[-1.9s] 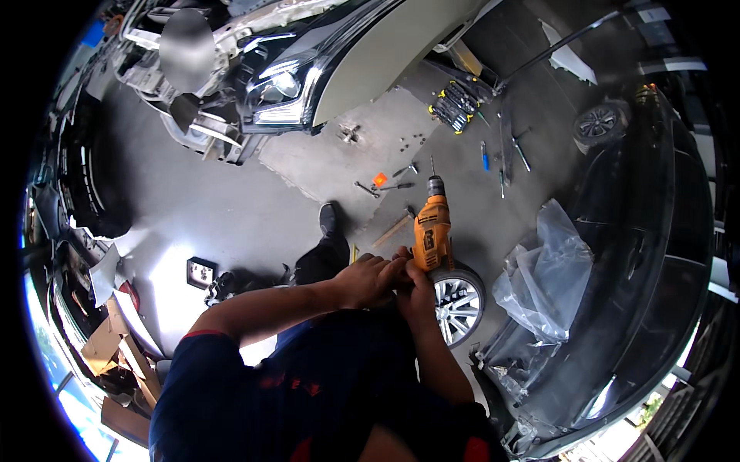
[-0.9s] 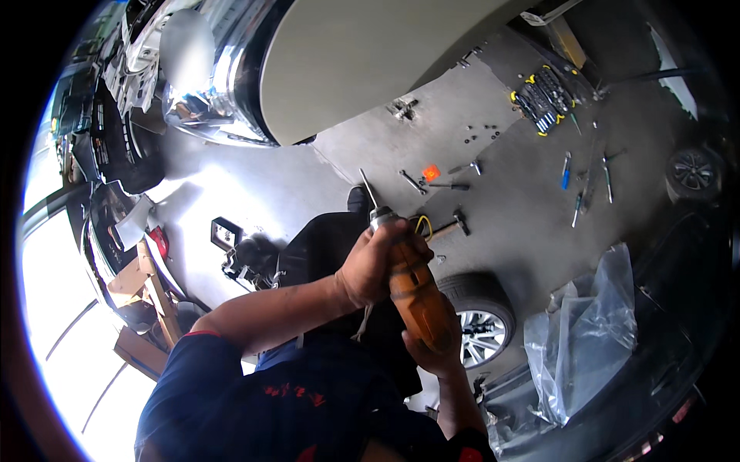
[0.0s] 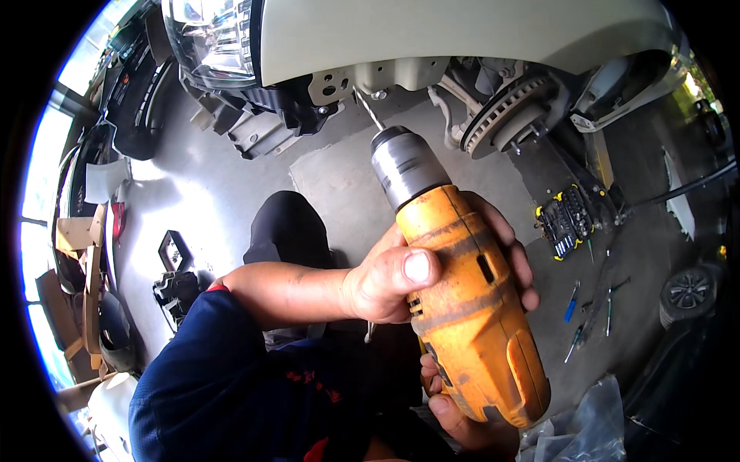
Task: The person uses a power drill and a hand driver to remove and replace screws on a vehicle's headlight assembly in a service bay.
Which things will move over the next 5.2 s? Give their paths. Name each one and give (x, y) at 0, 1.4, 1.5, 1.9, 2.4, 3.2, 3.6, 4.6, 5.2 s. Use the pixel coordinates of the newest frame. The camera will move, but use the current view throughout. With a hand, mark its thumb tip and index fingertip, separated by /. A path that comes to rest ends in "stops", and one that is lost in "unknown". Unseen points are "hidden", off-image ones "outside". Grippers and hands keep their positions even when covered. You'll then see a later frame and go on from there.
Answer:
orange corded power drill: (465, 295) (494, 270) (489, 267) (494, 266) (498, 264) (505, 255) (505, 255) (511, 255) (502, 260)
left hand: (416, 269)/(519, 237) (445, 228)/(539, 211) (435, 238)/(534, 201) (449, 252)/(538, 202) unknown
right hand: (431, 408)/(440, 359) (467, 386)/(487, 331) (468, 381)/(485, 331) (472, 380)/(483, 341) (476, 379)/(479, 351) (488, 373)/(485, 346) (494, 369)/(486, 341) (489, 379)/(501, 324) (490, 367)/(497, 306)

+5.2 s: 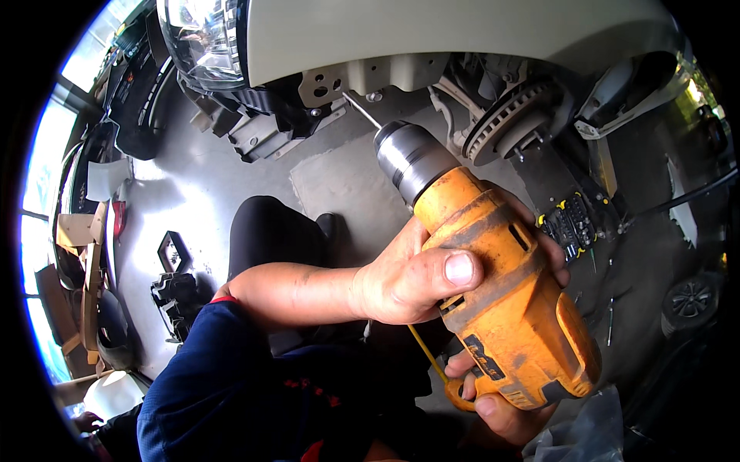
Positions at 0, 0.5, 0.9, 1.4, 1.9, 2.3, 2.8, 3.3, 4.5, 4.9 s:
orange corded power drill: (498, 277) (504, 264) (506, 262) (513, 262) (513, 263) (516, 263) (518, 261) (519, 257) (534, 251) (534, 252)
left hand: (469, 263)/(540, 220) (470, 235)/(542, 202) (476, 243)/(545, 188) (483, 240)/(547, 192) (485, 237)/(548, 192) (488, 232)/(550, 191) (490, 226)/(554, 186) (493, 202)/(555, 215) (501, 188)/(570, 209) (498, 186)/(567, 208)
right hand: (482, 390)/(493, 324) (488, 396)/(486, 350) (497, 391)/(495, 346) (504, 400)/(497, 364) (492, 404)/(485, 361) (503, 400)/(494, 363) (504, 400)/(494, 366) unknown

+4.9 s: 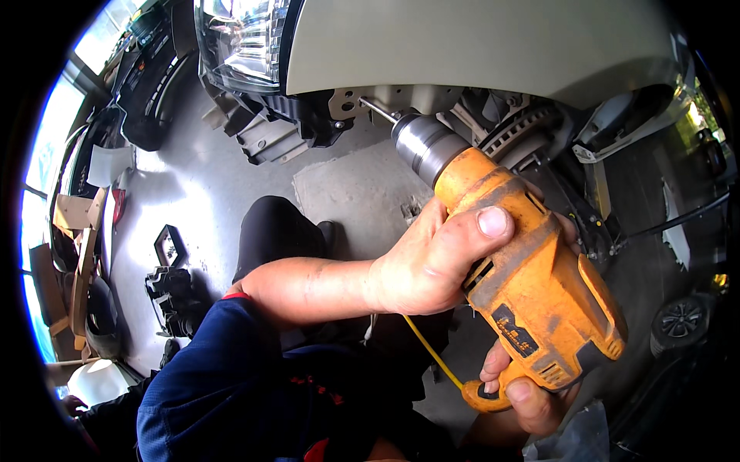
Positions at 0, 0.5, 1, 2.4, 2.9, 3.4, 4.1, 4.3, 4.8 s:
orange corded power drill: (525, 259) (526, 257) (529, 254) (536, 319) (448, 236) (453, 247) stops
left hand: (499, 203)/(555, 223) (493, 193)/(552, 208) (498, 206)/(559, 199) (361, 230)/(368, 217) (300, 246)/(305, 234) (302, 169)/(318, 174) (313, 240)/(313, 238) (320, 242)/(321, 240) (299, 259)/(300, 256)
right hand: (520, 388)/(502, 359) (520, 384)/(505, 354) (532, 377)/(515, 345) (514, 323)/(527, 318) (438, 260)/(447, 247) (432, 264)/(441, 255) (414, 352)/(414, 352) (418, 326)/(423, 323) (450, 299)/(451, 308)

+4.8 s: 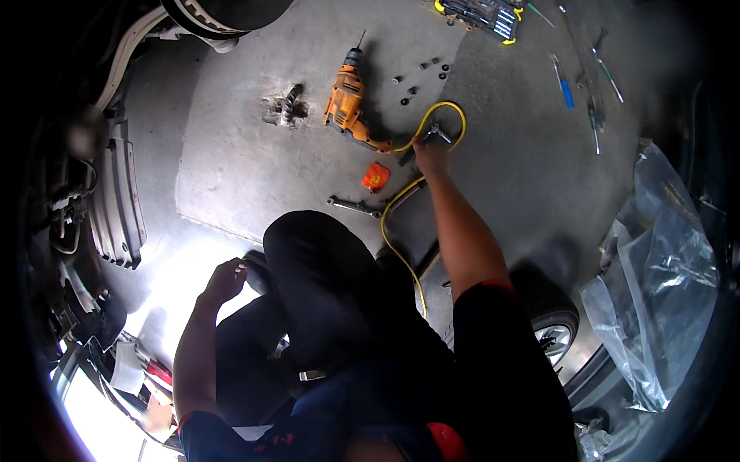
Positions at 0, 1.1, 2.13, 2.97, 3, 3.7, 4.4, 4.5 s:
black-handled socket driver: (405, 198) (405, 226) (134, 428) hidden hidden hidden hidden hidden
small metal screw: hidden hidden (199, 252) (101, 286) (102, 287) hidden hidden hidden
left hand: (240, 275)/(240, 270) (235, 268)/(237, 262) (180, 246)/(200, 242) (86, 281)/(104, 273) (85, 281)/(104, 273) unknown
right hand: (405, 143)/(417, 148) (410, 217)/(407, 209) (241, 253)/(240, 247) (194, 375)/(170, 358) (195, 378)/(172, 361) outside unknown

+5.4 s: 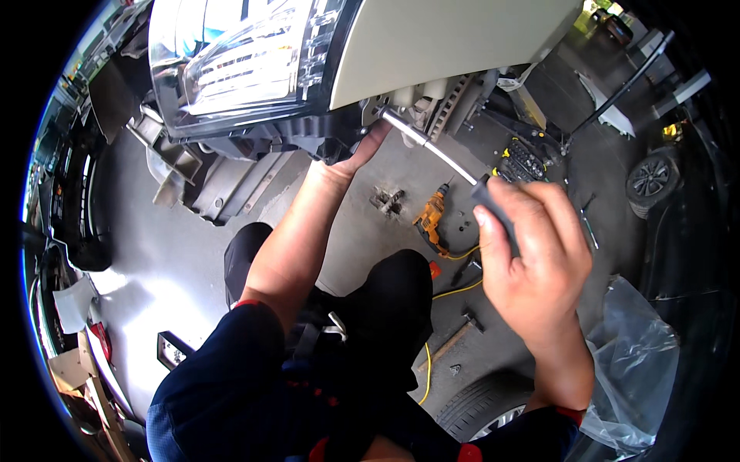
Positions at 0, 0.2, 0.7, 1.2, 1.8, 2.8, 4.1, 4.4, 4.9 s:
small metal screw: (378, 111) (384, 108) (378, 112) (381, 112) (391, 121) (388, 117) (382, 117) (381, 114) (388, 111)
left hand: (329, 87)/(361, 68) (357, 82)/(383, 65) (345, 75)/(377, 66) (349, 76)/(383, 76) (373, 98)/(402, 101) (393, 143)/(393, 113) (363, 102)/(383, 108) (365, 99)/(379, 109) (355, 85)/(372, 92)
right hand: (494, 209)/(501, 188) (499, 197)/(505, 183) (498, 209)/(507, 184) (486, 217)/(485, 187) (496, 202)/(502, 164) (494, 217)/(511, 189) (486, 226)/(493, 225) (498, 220)/(511, 194) (520, 226)/(523, 207)

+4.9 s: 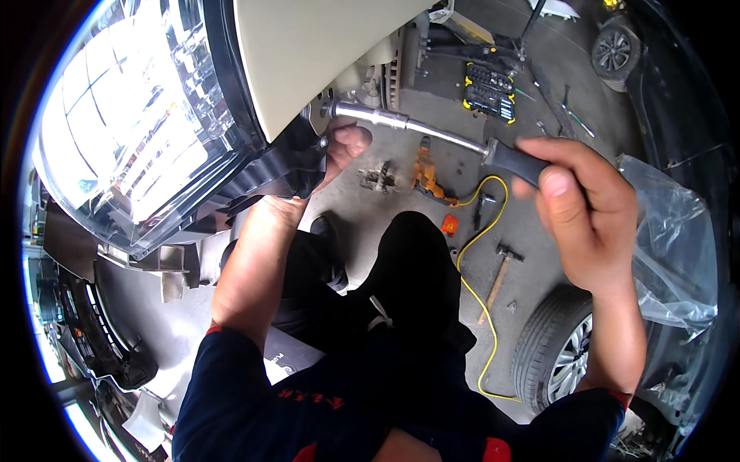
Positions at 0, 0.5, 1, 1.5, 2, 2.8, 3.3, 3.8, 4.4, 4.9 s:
black-handled socket driver: (462, 141) (463, 130) (473, 129) (469, 131) (470, 132) (464, 129) (452, 129) (450, 131) (449, 132) (443, 128)
left hand: (283, 94)/(304, 91) (289, 93)/(301, 93) (328, 98)/(344, 105) (353, 120)/(359, 111) (345, 115)/(357, 107) (325, 101)/(343, 103) (321, 101)/(338, 107) (294, 90)/(306, 100) (290, 90)/(297, 100) (287, 96)/(299, 100)
right hand: (541, 174)/(532, 148) (552, 145)/(530, 140) (555, 147)/(513, 145) (520, 174)/(518, 117) (521, 158)/(488, 134) (507, 154)/(493, 97) (501, 157)/(479, 141) (493, 171)/(476, 140) (499, 164)/(488, 119) (504, 173)/(493, 123)

